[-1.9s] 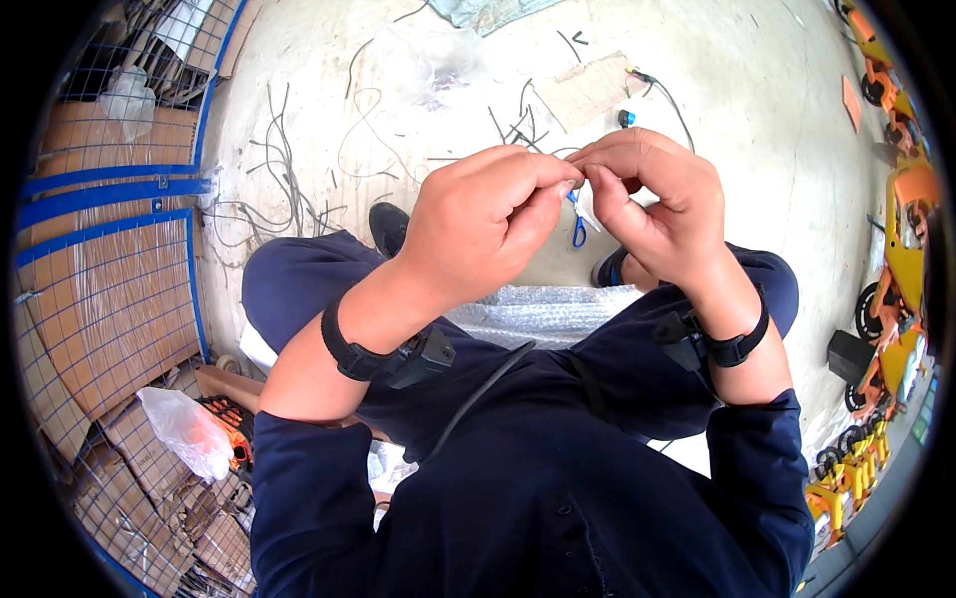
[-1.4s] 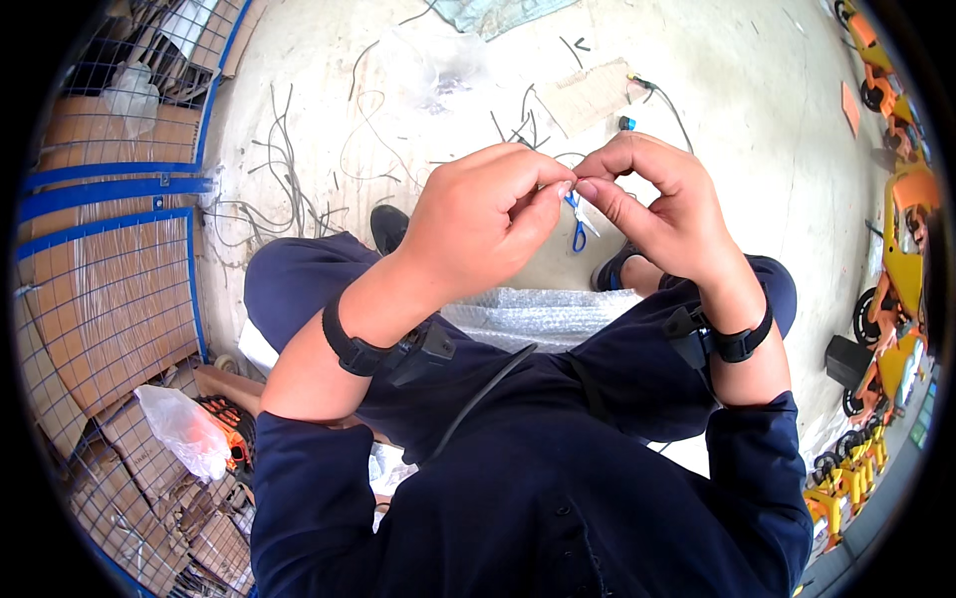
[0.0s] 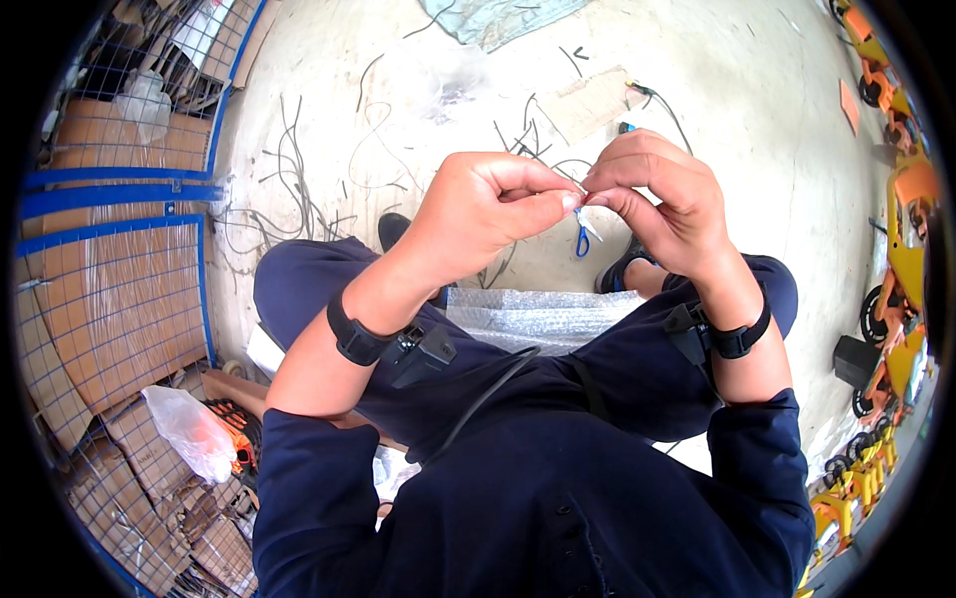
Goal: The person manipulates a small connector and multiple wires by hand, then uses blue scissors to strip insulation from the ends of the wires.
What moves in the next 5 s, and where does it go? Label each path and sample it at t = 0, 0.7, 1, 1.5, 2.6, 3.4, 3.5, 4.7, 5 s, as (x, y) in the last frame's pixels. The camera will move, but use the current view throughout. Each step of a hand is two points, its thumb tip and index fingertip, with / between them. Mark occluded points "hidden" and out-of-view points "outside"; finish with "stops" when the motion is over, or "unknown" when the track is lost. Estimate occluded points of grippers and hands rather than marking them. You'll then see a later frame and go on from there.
thin red wire: (583, 197) (584, 193) (580, 167) (557, 168) (559, 181) (564, 188) (563, 188) (563, 189) (561, 196)
left hand: (566, 203)/(567, 195) (568, 198)/(573, 194) (561, 181)/(568, 181) (545, 182)/(550, 182) (540, 186)/(550, 181) (543, 192)/(554, 185) (542, 193)/(553, 186) stops
right hand: (597, 193)/(599, 184) (598, 194)/(597, 183) (601, 172)/(603, 157) (572, 188)/(572, 172) (572, 190)/(575, 187) (577, 204)/(587, 198) (576, 203)/(587, 198) (600, 172)/(612, 177) (579, 208)/(584, 202)

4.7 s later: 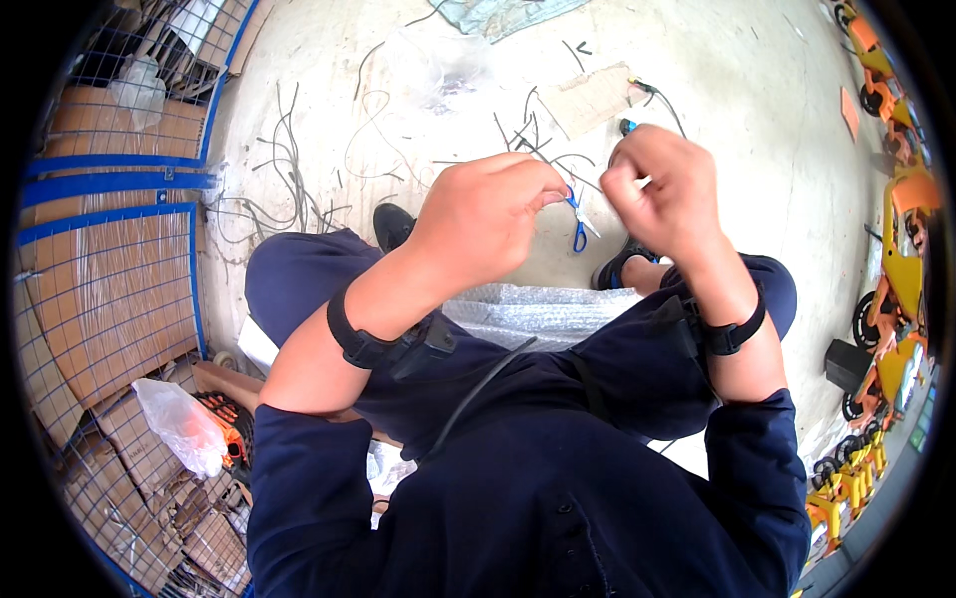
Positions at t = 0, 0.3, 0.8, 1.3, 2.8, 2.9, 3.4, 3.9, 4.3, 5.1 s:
blue-handled scissors: (580, 217) (580, 217) (580, 217) (580, 217) (580, 217) (580, 217) (584, 199) (583, 192) (675, 84) (563, 171)
thin red wire: (574, 185) (572, 192) (578, 192) (564, 170) (526, 158) (519, 159) (526, 160) (530, 151) (562, 125) (587, 133)
left hand: (544, 192)/(560, 189) (546, 192)/(561, 187) (552, 196)/(563, 189) (548, 190)/(550, 196) (485, 171)/(483, 177) (481, 170)/(478, 177) (499, 170)/(501, 179) (505, 169)/(515, 172) (527, 161)/(547, 154) (544, 175)/(573, 163)
right hand: (612, 170)/(624, 175) (589, 205)/(594, 199) (592, 193)/(603, 197) (601, 159)/(606, 164) (577, 157)/(554, 141) (583, 151)/(561, 133) (580, 223)/(590, 218) (579, 222)/(582, 217) (685, 113)/(680, 108) (578, 176)/(606, 204)

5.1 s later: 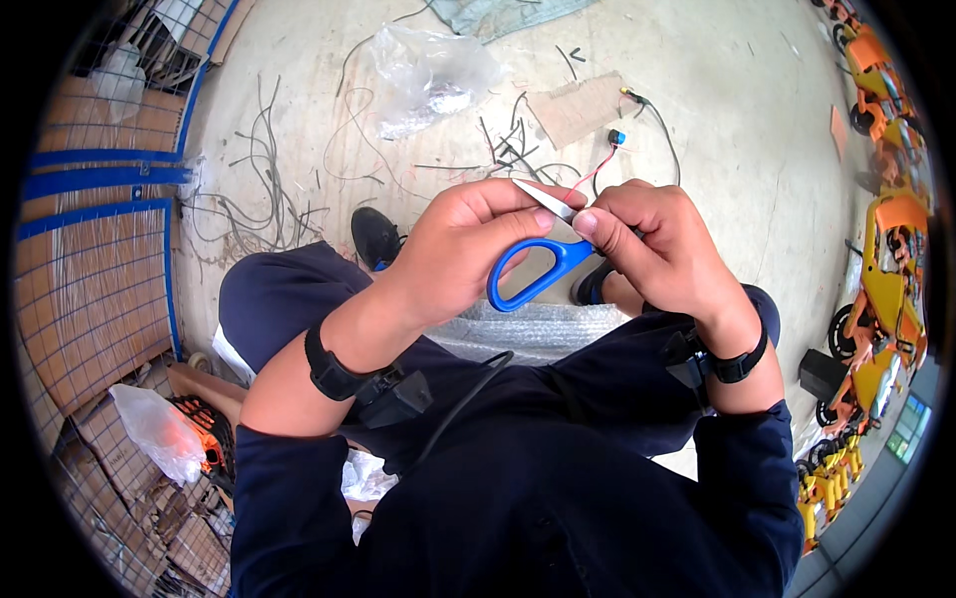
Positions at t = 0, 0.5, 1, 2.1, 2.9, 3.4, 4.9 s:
blue-handled scissors: (580, 236) (600, 248) (612, 243) (608, 227) (619, 241) (609, 243) (606, 244)
thin red wire: (593, 170) (607, 170) (607, 166) (560, 130) (573, 136) (593, 143) (581, 143)
left hand: (545, 214)/(575, 200) (536, 234)/(577, 214) (539, 239)/(584, 207) (533, 202)/(572, 183) (529, 200)/(573, 176) (537, 221)/(576, 196) (533, 222)/(568, 214)
right hand: (581, 218)/(605, 244) (592, 226)/(605, 241) (600, 222)/(606, 239) (599, 201)/(606, 208) (615, 204)/(616, 208) (598, 217)/(611, 226) (592, 217)/(612, 224)

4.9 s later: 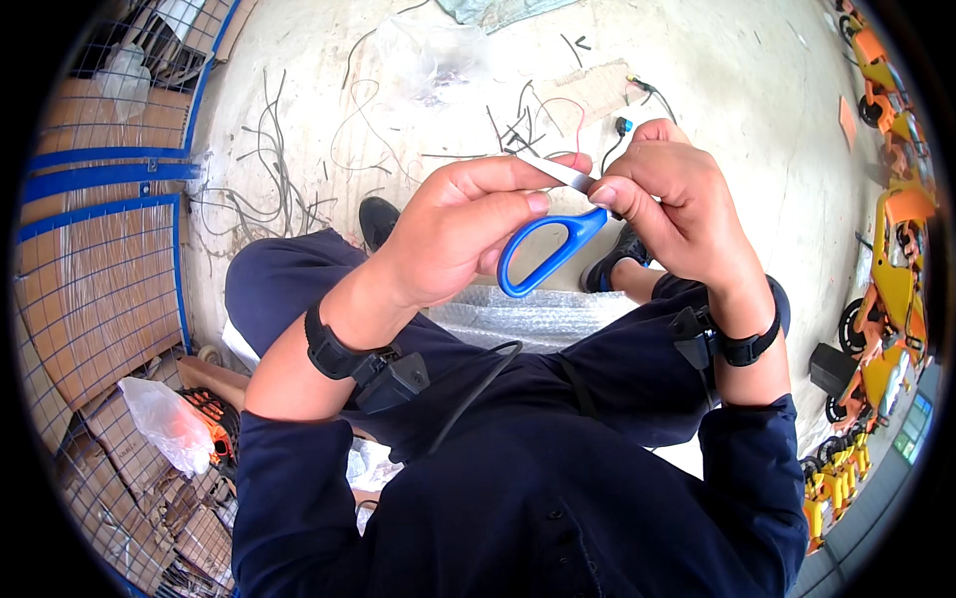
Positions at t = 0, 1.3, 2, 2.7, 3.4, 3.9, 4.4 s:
blue-handled scissors: (596, 203) (598, 208) (607, 215) (605, 195) (668, 115) (588, 222) (584, 231)
thin red wire: (580, 120) (576, 121) (589, 122) (582, 112) (572, 115) (570, 133) (596, 140)
left hand: (533, 200)/(570, 192) (535, 207)/(571, 197) (539, 201)/(582, 185) (530, 189)/(570, 170) (517, 188)/(562, 146) (523, 177)/(553, 168) (554, 177)/(571, 175)
right hand: (593, 192)/(615, 201) (594, 198)/(614, 207) (603, 204)/(615, 206) (600, 184)/(609, 191) (660, 106)/(654, 120) (587, 228)/(601, 222) (610, 56)/(589, 44)

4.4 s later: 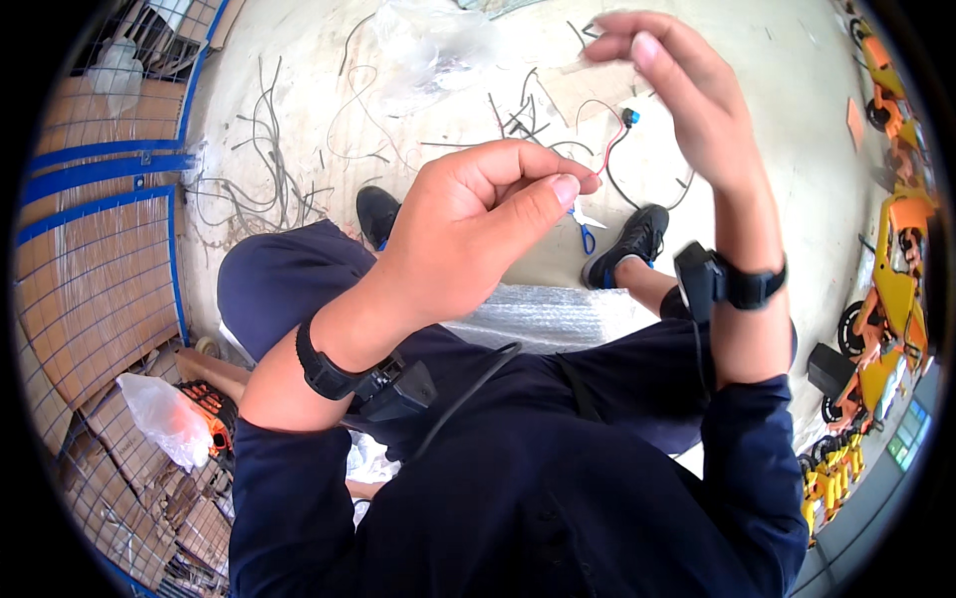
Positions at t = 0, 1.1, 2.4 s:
thin red wire: (611, 147) (626, 228) (641, 243)
left hand: (564, 186)/(582, 182) (596, 222)/(600, 218) (602, 254)/(615, 237)
right hand: (627, 52)/(603, 37) (658, 244)/(653, 236) (664, 249)/(658, 239)

